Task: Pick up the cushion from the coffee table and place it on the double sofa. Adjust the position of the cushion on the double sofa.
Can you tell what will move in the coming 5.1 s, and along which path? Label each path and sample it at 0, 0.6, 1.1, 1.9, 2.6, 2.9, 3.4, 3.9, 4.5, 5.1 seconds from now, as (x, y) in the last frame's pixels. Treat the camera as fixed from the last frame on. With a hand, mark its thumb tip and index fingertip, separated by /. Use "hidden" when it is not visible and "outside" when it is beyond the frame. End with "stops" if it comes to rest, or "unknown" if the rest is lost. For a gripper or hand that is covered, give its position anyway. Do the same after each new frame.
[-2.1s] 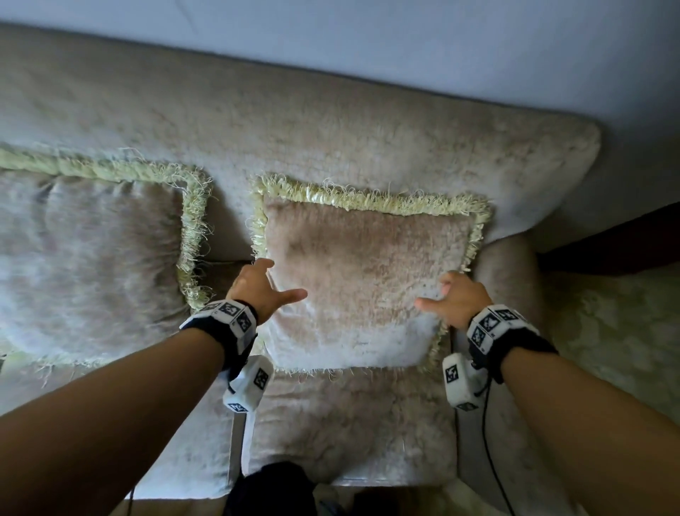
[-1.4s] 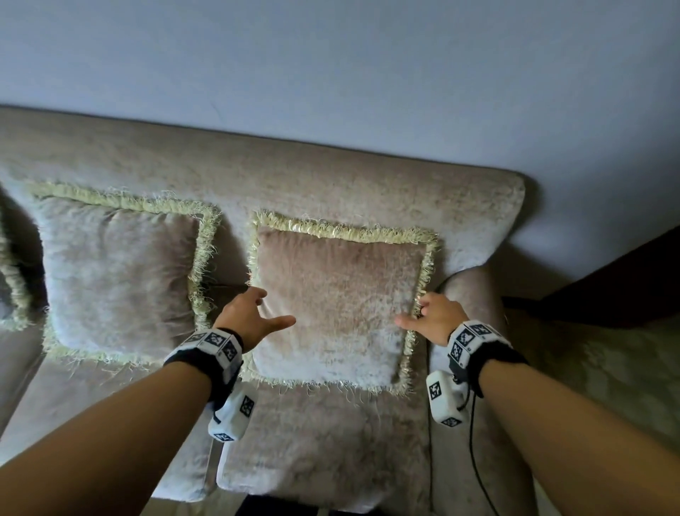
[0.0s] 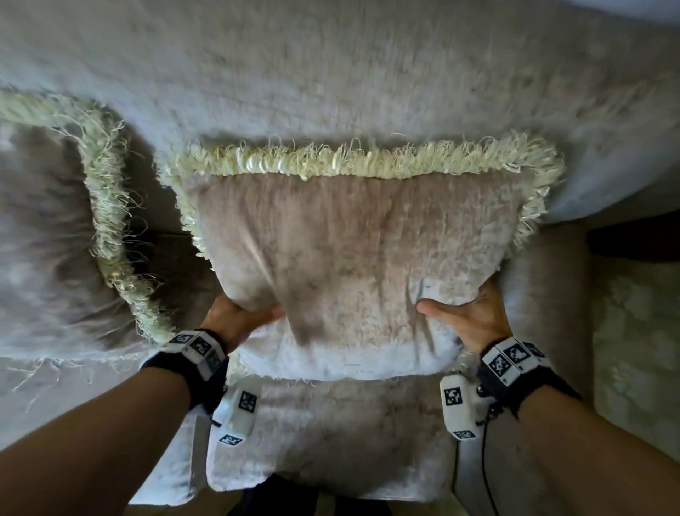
fringed taupe velvet cushion: (356, 261) (366, 224) (362, 227) (353, 248) stops
fringed taupe velvet cushion: (48, 239) (48, 239) (48, 239) (48, 239) (48, 239) (48, 239) (48, 239) (48, 239) (9, 224) (15, 221)
left hand: (286, 310)/(268, 293) (321, 316)/(302, 310) (311, 314)/(305, 311) (82, 463)/(33, 396) unknown
right hand: (421, 311)/(443, 278) (436, 262)/(467, 199) (433, 258)/(478, 196) (335, 442)/(404, 305) unknown

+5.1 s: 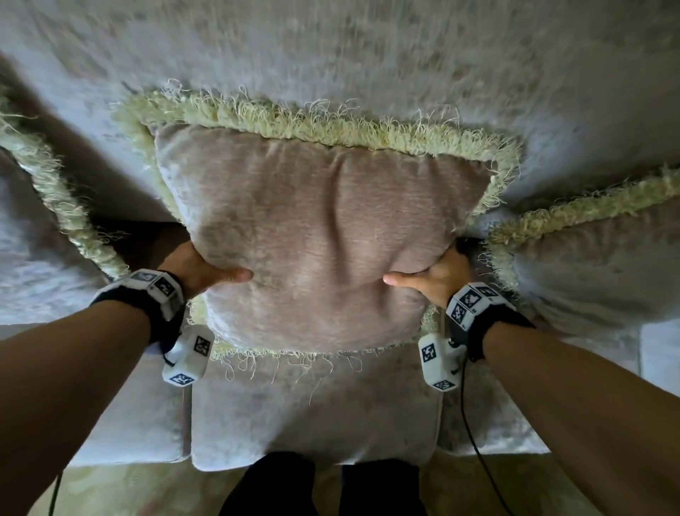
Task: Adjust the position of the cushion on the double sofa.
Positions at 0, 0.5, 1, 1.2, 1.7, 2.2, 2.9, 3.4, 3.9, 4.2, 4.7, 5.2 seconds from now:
fringed taupe velvet cushion: (324, 236) (324, 214) (321, 192) (326, 196) (340, 207) stops
fringed taupe velvet cushion: (37, 229) (37, 229) (37, 229) (37, 229) (37, 229) (37, 229) (37, 229) (37, 229) (37, 229) (37, 229) outside outside
left hand: (254, 276)/(230, 255) (264, 318)/(232, 299) (307, 291)/(278, 287) (293, 292)/(257, 286) (167, 338)/(120, 305) outside unknown
right hand: (388, 281)/(408, 247) (416, 265)/(441, 220) (415, 216)/(450, 163) (416, 219)/(463, 158) (347, 317)/(375, 263) outside unknown

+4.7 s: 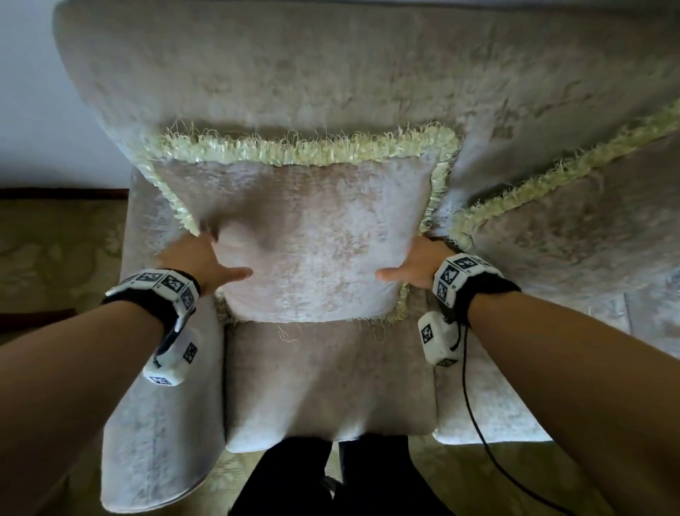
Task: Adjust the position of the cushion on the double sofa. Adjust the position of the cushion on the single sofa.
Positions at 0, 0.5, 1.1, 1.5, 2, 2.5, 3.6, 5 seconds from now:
fringed taupe velvet cushion: (310, 232) (308, 229) (308, 211) (306, 191) (308, 188) (318, 201) (318, 201) hidden
left hand: (253, 271)/(210, 243) (263, 263)/(226, 236) (262, 299)/(256, 294) (286, 295)/(273, 284) (289, 280)/(267, 282) (238, 259)/(216, 242) unknown
right hand: (369, 274)/(405, 256) (361, 247)/(390, 215) (368, 229)/(398, 184) (349, 200)/(379, 141) (358, 201)/(392, 141) (368, 248)/(397, 203) unknown

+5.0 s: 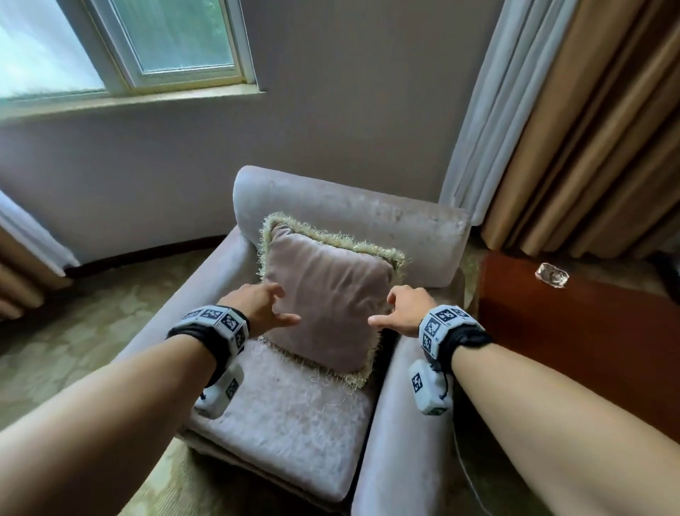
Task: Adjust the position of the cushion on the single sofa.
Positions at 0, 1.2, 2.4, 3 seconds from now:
fringed taupe velvet cushion: (324, 300) (318, 288) (304, 262) (306, 264)
left hand: (302, 320)/(284, 299) (282, 299)/(268, 285) (287, 317)/(282, 319) (286, 301)/(279, 315)
right hand: (363, 322)/(387, 307) (336, 311)/(377, 312) (326, 263)/(348, 242) (332, 270)/(361, 249)

